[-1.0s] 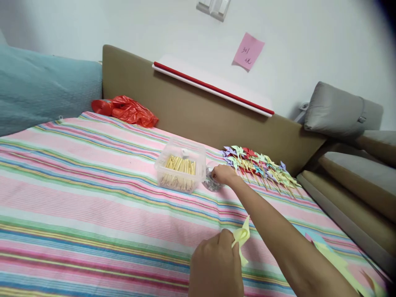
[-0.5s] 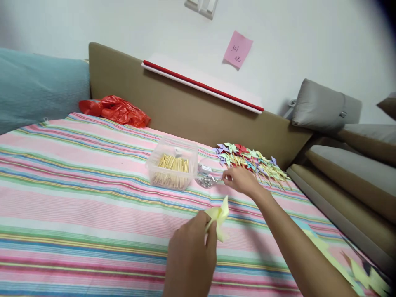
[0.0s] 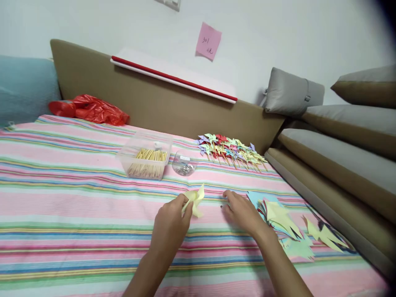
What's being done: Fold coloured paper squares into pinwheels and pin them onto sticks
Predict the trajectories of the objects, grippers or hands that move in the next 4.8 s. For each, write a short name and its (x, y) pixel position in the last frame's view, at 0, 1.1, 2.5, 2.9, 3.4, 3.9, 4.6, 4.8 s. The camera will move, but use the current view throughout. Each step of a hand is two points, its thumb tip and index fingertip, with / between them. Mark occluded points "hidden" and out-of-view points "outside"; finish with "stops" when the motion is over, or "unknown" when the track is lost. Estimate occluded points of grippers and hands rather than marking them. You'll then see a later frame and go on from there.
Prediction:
yellow paper pinwheel: (194, 200) (201, 189) (211, 195) (214, 197) (213, 198) (214, 199) stops
small metal pin: hidden (226, 192) (213, 201) (213, 202) (214, 203) (214, 203) hidden hidden
left hand: (189, 202)/(187, 213) (202, 192)/(198, 199) (211, 201)/(210, 203) (211, 203)/(214, 201) (212, 204)/(215, 204) (213, 204)/(215, 205) (215, 205)/(216, 202) (216, 205)/(216, 203)
right hand: (228, 206)/(222, 199) (231, 194)/(227, 193) (220, 204)/(213, 205) (219, 204)/(213, 208) (217, 204)/(215, 206) (217, 205)/(216, 207) (220, 202)/(226, 203) (220, 202)/(226, 202)

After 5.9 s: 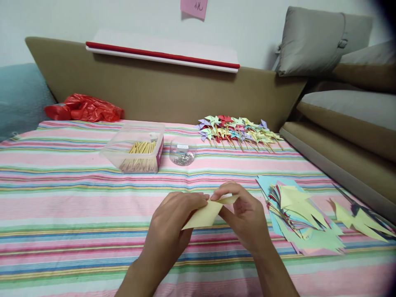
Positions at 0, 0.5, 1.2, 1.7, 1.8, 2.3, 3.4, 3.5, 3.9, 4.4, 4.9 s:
yellow paper pinwheel: (209, 210) (205, 202) (211, 189) (216, 188) (215, 188) (217, 188) (212, 194) (213, 194) (234, 182) (237, 204) (237, 205)
small metal pin: (208, 200) (203, 197) hidden hidden hidden hidden hidden hidden hidden hidden (234, 193)
thin wooden stick: hidden hidden hidden hidden hidden hidden (140, 119) (157, 144) (189, 186) (213, 196) (215, 197)
left hand: (194, 210)/(209, 206) (197, 203)/(203, 203) (200, 212)/(204, 183) (204, 207)/(208, 182) (202, 206)/(206, 182) (138, 144)/(134, 141) (148, 125)/(151, 136) (161, 144)/(166, 156) (189, 194)/(196, 201) (205, 214)/(208, 226) (202, 217)/(212, 221)
right hand: (212, 202)/(216, 192) (206, 201)/(204, 201) (213, 188)/(205, 186) (217, 187)/(208, 184) (216, 187)/(208, 185) (218, 187)/(211, 188) (208, 203)/(207, 199) (211, 199)/(208, 197) (233, 185)/(225, 187) (242, 198)/(237, 199) (240, 196)/(237, 199)

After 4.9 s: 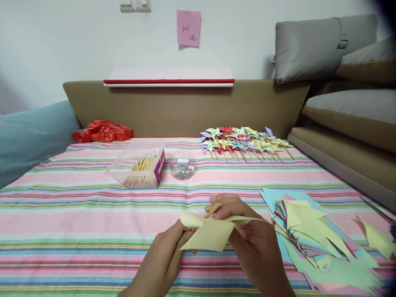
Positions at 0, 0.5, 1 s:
yellow paper pinwheel: (215, 228) (214, 232) (216, 241)
thin wooden stick: (206, 216) (206, 218) (204, 227)
left hand: (191, 238)/(202, 242) (186, 236)/(195, 243) (172, 235)/(183, 239)
right hand: (220, 219)/(214, 222) (220, 222)/(215, 224) (217, 228)/(220, 231)

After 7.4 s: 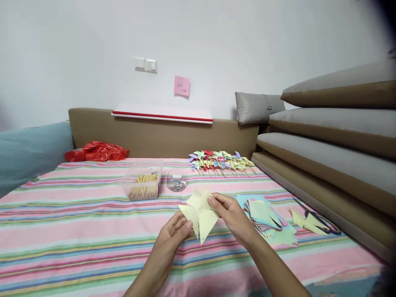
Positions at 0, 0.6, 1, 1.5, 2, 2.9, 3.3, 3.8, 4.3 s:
yellow paper square with slits: (200, 214) (185, 220) (190, 210) (185, 202) (185, 205) (188, 204) (196, 216) (198, 204) (192, 208)
left hand: (191, 216)/(194, 208) (178, 227)/(177, 214) (191, 208)/(191, 201) (184, 200)/(185, 197) (183, 206)/(186, 203) (189, 206)/(188, 204) (195, 215)/(189, 199) (200, 210)/(200, 208) (191, 208)/(192, 212)
right hand: (208, 197)/(200, 200) (196, 214)/(190, 217) (197, 201)/(192, 203) (193, 215)/(188, 210) (192, 209)/(191, 211) (204, 197)/(201, 200) (196, 212)/(193, 211) (200, 202)/(197, 199) (195, 206)/(192, 206)

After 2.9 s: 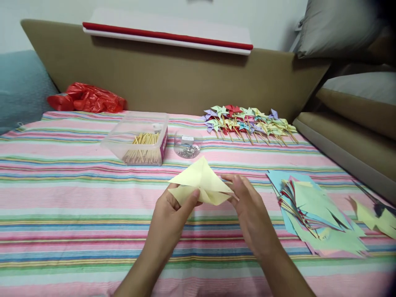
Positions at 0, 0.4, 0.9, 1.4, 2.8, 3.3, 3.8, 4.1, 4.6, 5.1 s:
yellow paper square with slits: (200, 185) (211, 202) (216, 185) (206, 189) (202, 186) (202, 188) (201, 187) (201, 188) (196, 183) (214, 200)
left hand: (203, 190)/(199, 183) (211, 204)/(201, 173) (221, 199)/(219, 192) (205, 192)/(205, 194) (203, 191)/(204, 197) (205, 194)/(205, 196) (205, 193)/(203, 196) (206, 193)/(204, 196) (199, 190)/(198, 190) (213, 202)/(199, 174)
right hand: (230, 178)/(221, 179) (213, 200)/(207, 192) (220, 184)/(214, 177) (212, 189)/(206, 185) (210, 196)/(210, 199) (209, 196)/(212, 201) (208, 195)/(210, 201) (209, 194)/(210, 201) (209, 195)/(213, 197) (215, 200)/(209, 193)

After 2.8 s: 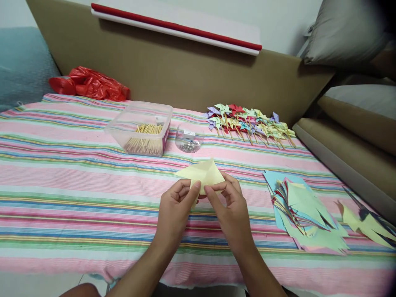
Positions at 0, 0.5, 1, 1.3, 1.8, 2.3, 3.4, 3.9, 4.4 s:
yellow paper square with slits: (202, 177) (202, 179) (201, 179) (201, 179) (196, 174) (212, 191) (214, 181) (213, 183) (213, 184)
left hand: (203, 182)/(203, 188) (205, 185)/(204, 187) (205, 184)/(202, 187) (205, 184)/(202, 187) (199, 181)/(197, 181) (211, 192)/(199, 167) (205, 185)/(209, 185) (208, 187)/(209, 184) (210, 190)/(211, 180)
right hand: (208, 187)/(208, 191) (207, 187)/(209, 193) (207, 186)/(208, 193) (208, 185)/(208, 192) (208, 186)/(211, 189) (214, 191)/(208, 185) (216, 179)/(213, 174) (215, 181)/(209, 175) (211, 184)/(212, 176)

